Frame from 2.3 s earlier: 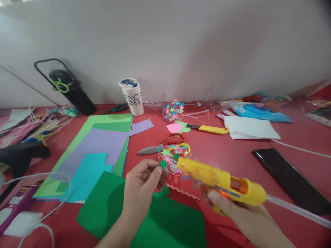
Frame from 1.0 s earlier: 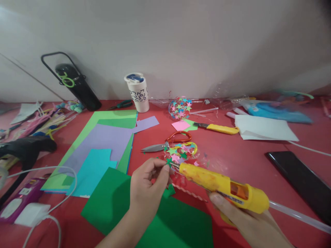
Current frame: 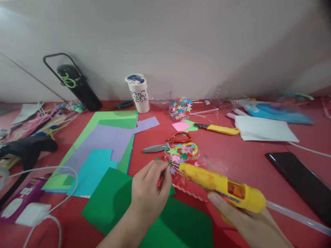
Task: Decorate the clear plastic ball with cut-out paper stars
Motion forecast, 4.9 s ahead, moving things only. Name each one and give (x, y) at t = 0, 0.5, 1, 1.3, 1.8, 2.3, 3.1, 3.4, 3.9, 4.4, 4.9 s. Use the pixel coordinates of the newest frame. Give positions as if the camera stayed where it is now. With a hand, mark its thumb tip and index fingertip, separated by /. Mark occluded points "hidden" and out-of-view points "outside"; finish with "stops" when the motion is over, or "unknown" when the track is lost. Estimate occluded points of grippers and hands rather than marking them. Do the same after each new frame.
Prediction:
yellow hot glue gun: (223, 187) (250, 150) (219, 157) stops
small green paper star: (170, 163) (168, 159) (182, 172) (190, 183) (199, 209) (192, 197) (184, 184) (183, 184) (184, 181) stops
left hand: (166, 167)/(172, 170) (166, 161)/(166, 165) (182, 173)/(178, 178) (190, 184)/(187, 189) (194, 207)/(195, 212) (181, 192)/(181, 184) (177, 184)/(184, 182) (176, 185)/(184, 181) (178, 184)/(186, 183) (179, 183)/(186, 183) (181, 183)/(186, 185)
right hand: (204, 190)/(204, 195) (233, 158)/(228, 158) (223, 158)/(225, 166) (205, 189)/(194, 187) (205, 207)/(201, 213) (206, 200)/(206, 207) (194, 188)/(188, 189) (192, 187)/(188, 186) (192, 185)/(187, 183) (191, 183)/(187, 183) (191, 182)/(186, 182)

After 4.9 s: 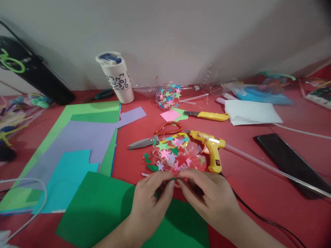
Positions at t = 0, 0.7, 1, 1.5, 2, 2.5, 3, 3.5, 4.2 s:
small green paper star: (175, 179) (175, 176) (174, 176) (173, 174) (172, 174) (171, 170) (169, 172) (159, 178) (157, 179)
clear plastic ball with paper stars: (176, 155) (176, 154) (176, 154) (176, 154) (177, 152) (172, 154) (174, 156) (178, 160) (177, 168)
left hand: (171, 181)/(177, 182) (170, 178)/(176, 181) (170, 178)/(175, 181) (169, 177)/(176, 178) (169, 176)/(176, 176) (167, 174)/(171, 174) (163, 176)/(166, 169) (145, 164)/(141, 185) (139, 157)/(139, 168)
right hand: (182, 179)/(177, 179) (180, 177)/(173, 177) (179, 177)/(176, 182) (179, 176)/(175, 180) (178, 173)/(173, 174) (189, 173)/(178, 167) (201, 174)/(187, 166) (199, 168)/(203, 174) (195, 180)/(211, 197)

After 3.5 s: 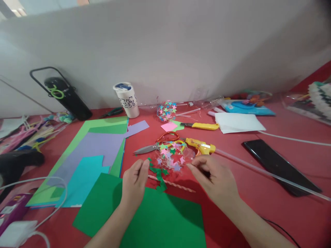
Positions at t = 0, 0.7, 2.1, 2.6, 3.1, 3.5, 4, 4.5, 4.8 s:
small green paper star: (159, 172) (158, 175) (165, 172) (165, 172) (165, 172) (165, 172) (165, 172) (164, 159) (157, 156)
clear plastic ball with paper stars: (172, 156) (171, 163) (173, 158) (173, 161) (173, 161) (173, 161) (173, 161) (171, 148) (166, 145)
pink pencil: (172, 184) (172, 184) (172, 184) (172, 184) (171, 181) (173, 182) (181, 172) (182, 168) (184, 166)
dark green paper sheet: (142, 215) (142, 215) (142, 215) (144, 216) (145, 221) (145, 221) (145, 220) stops
left hand: (148, 162)/(146, 178) (144, 157)/(144, 167) (149, 164)/(150, 158) (167, 239)/(174, 203) (174, 240)/(181, 200) (175, 234)/(180, 196) (178, 199)/(177, 169) (179, 181)/(173, 157) (174, 178)/(167, 153)
right hand: (189, 164)/(193, 169) (186, 173)/(199, 187) (188, 181)/(183, 181) (198, 175)/(200, 177) (190, 178)/(187, 178) (193, 179)/(191, 181) (202, 177)/(202, 181) (203, 174)/(203, 178) (203, 173)/(203, 178)

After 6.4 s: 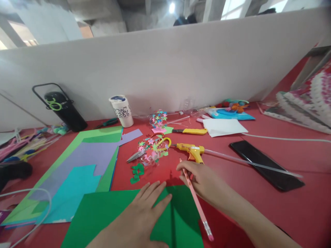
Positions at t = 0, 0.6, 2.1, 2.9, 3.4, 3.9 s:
pink pencil: (196, 200) (212, 175) (196, 196) (193, 202) stops
dark green paper sheet: (134, 220) (139, 211) (137, 224) stops
turquoise paper sheet: (71, 194) (71, 194) (71, 194) (74, 185) (128, 188) (149, 211)
left hand: outside/(172, 198) (155, 191)/(154, 199) (183, 232)/(177, 198) (98, 183)/(95, 189) (127, 219)/(129, 225) outside
right hand: (185, 175)/(179, 175) (187, 158)/(183, 158) (174, 178)/(170, 177) (176, 181)/(170, 181) (175, 182)/(170, 183) (176, 181)/(169, 179)

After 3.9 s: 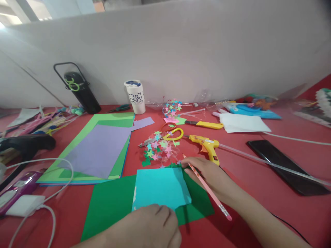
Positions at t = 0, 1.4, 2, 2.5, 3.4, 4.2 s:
small green paper star: (173, 165) (168, 148) (170, 145) (172, 147) stops
clear plastic ball with paper stars: (162, 149) (172, 136) (170, 135) stops
pink pencil: (207, 187) (208, 190) (215, 196) (232, 167) (213, 166) (213, 162)
turquoise paper sheet: (160, 191) (164, 197) (164, 197) (169, 190) (161, 194) (161, 192)
left hand: (173, 236)/(167, 237) (163, 136)/(171, 126) (157, 140)/(161, 138) (174, 202)/(177, 184) (187, 196)/(185, 185) (183, 198)/(184, 187)
right hand: (188, 169)/(181, 166) (189, 169)/(183, 167) (186, 173)/(177, 173) (193, 156)/(189, 164) (180, 164)/(183, 168) (184, 167)/(187, 169)

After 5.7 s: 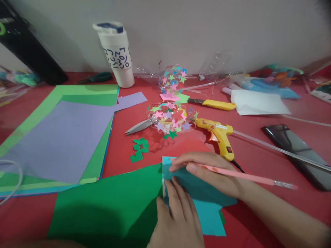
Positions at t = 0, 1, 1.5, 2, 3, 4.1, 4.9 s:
pink pencil: (243, 176) (221, 166) (223, 167) (225, 170) (225, 175) (222, 171) (222, 169)
turquoise paper sheet: (197, 195) (192, 191) stops
left hand: (183, 208)/(186, 191) (184, 208)/(176, 186) (183, 202)/(174, 187) stops
right hand: (184, 163)/(173, 166) (177, 168)/(178, 171) (178, 168)/(180, 173) (178, 170)/(182, 177) (180, 172)/(180, 176) (181, 173)/(182, 180) (178, 165)/(180, 171)

